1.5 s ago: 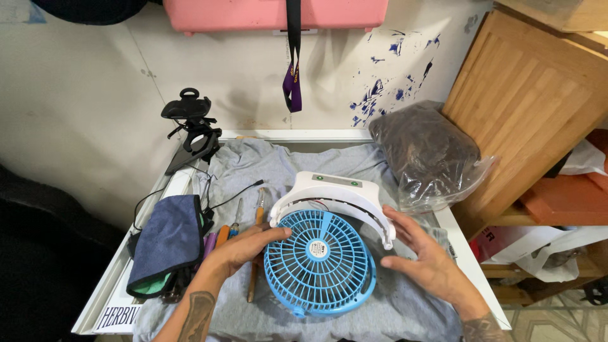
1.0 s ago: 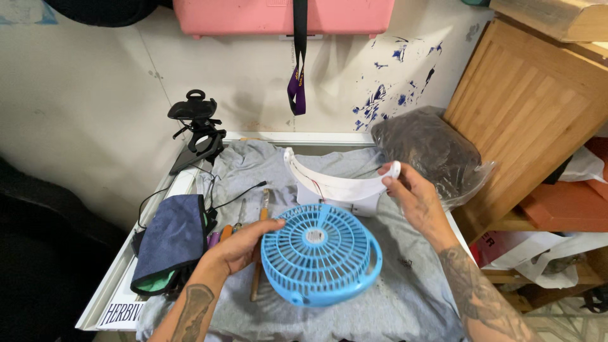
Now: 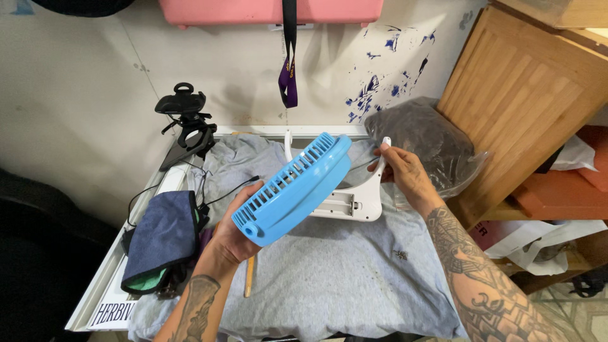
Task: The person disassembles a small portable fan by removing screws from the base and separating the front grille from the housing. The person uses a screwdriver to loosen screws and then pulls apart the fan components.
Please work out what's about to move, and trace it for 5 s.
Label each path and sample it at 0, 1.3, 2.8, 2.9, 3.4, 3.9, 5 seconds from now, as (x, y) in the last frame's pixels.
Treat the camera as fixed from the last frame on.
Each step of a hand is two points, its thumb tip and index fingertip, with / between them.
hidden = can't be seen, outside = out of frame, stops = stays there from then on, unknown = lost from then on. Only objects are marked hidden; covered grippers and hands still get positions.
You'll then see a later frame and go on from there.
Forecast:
blue round fan head: (292, 188) (348, 144) (341, 149) stops
white U-shaped fan base: (344, 201) (337, 203) (334, 188) (334, 192) (332, 191) (331, 191) (334, 185)
left hand: (257, 183)/(279, 190) (333, 146)/(334, 154) (339, 197)/(336, 172) (340, 197)/(337, 174) (336, 196)/(338, 178) (331, 196)/(339, 179) (339, 190)/(338, 173)
right hand: (385, 146)/(373, 156) (380, 166)/(370, 173) (353, 198)/(348, 187) (347, 192)/(341, 185) (345, 191)/(337, 185) (342, 193)/(337, 187) (340, 196)/(337, 185)

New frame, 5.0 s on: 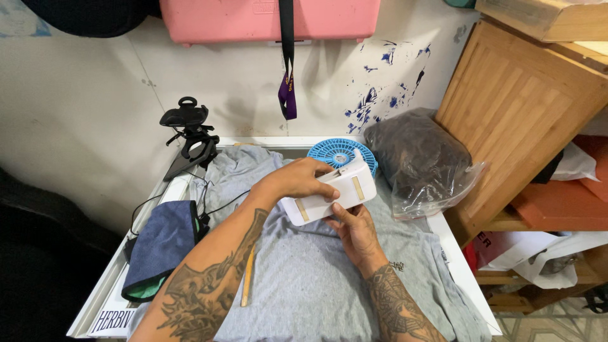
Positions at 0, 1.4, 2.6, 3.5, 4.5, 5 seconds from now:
white U-shaped fan base: (331, 193) (324, 197) (324, 194) (320, 192) (328, 193) (330, 221)
left hand: (334, 197)/(335, 181) (293, 214)/(279, 203) (284, 198)/(307, 201) (296, 204)/(313, 203) (303, 212)/(313, 210) (293, 227)/(294, 197)
right hand: (336, 204)/(334, 194) (328, 210)/(329, 196) (323, 218)/(330, 213) (315, 220)/(319, 216) (375, 203)/(374, 199) (365, 205)/(365, 190)

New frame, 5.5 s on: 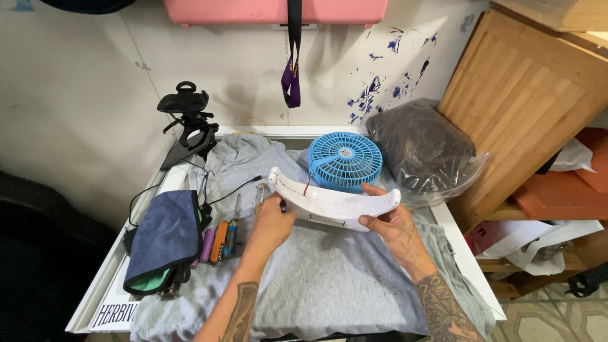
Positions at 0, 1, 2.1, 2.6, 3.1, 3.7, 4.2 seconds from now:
wooden-handled paintbrush: (259, 198) (259, 198) (255, 226) (250, 249) (318, 254) (333, 259) (347, 257)
left hand: (291, 211)/(287, 194) (298, 220)/(292, 198) (249, 223)/(252, 211) (263, 254)/(262, 244) (316, 261)/(313, 242) (330, 264)/(331, 247) (340, 268)/(341, 250)
right hand: (359, 220)/(364, 187) (371, 212)/(376, 185) (370, 215)/(377, 184) (375, 205)/(379, 185) stops

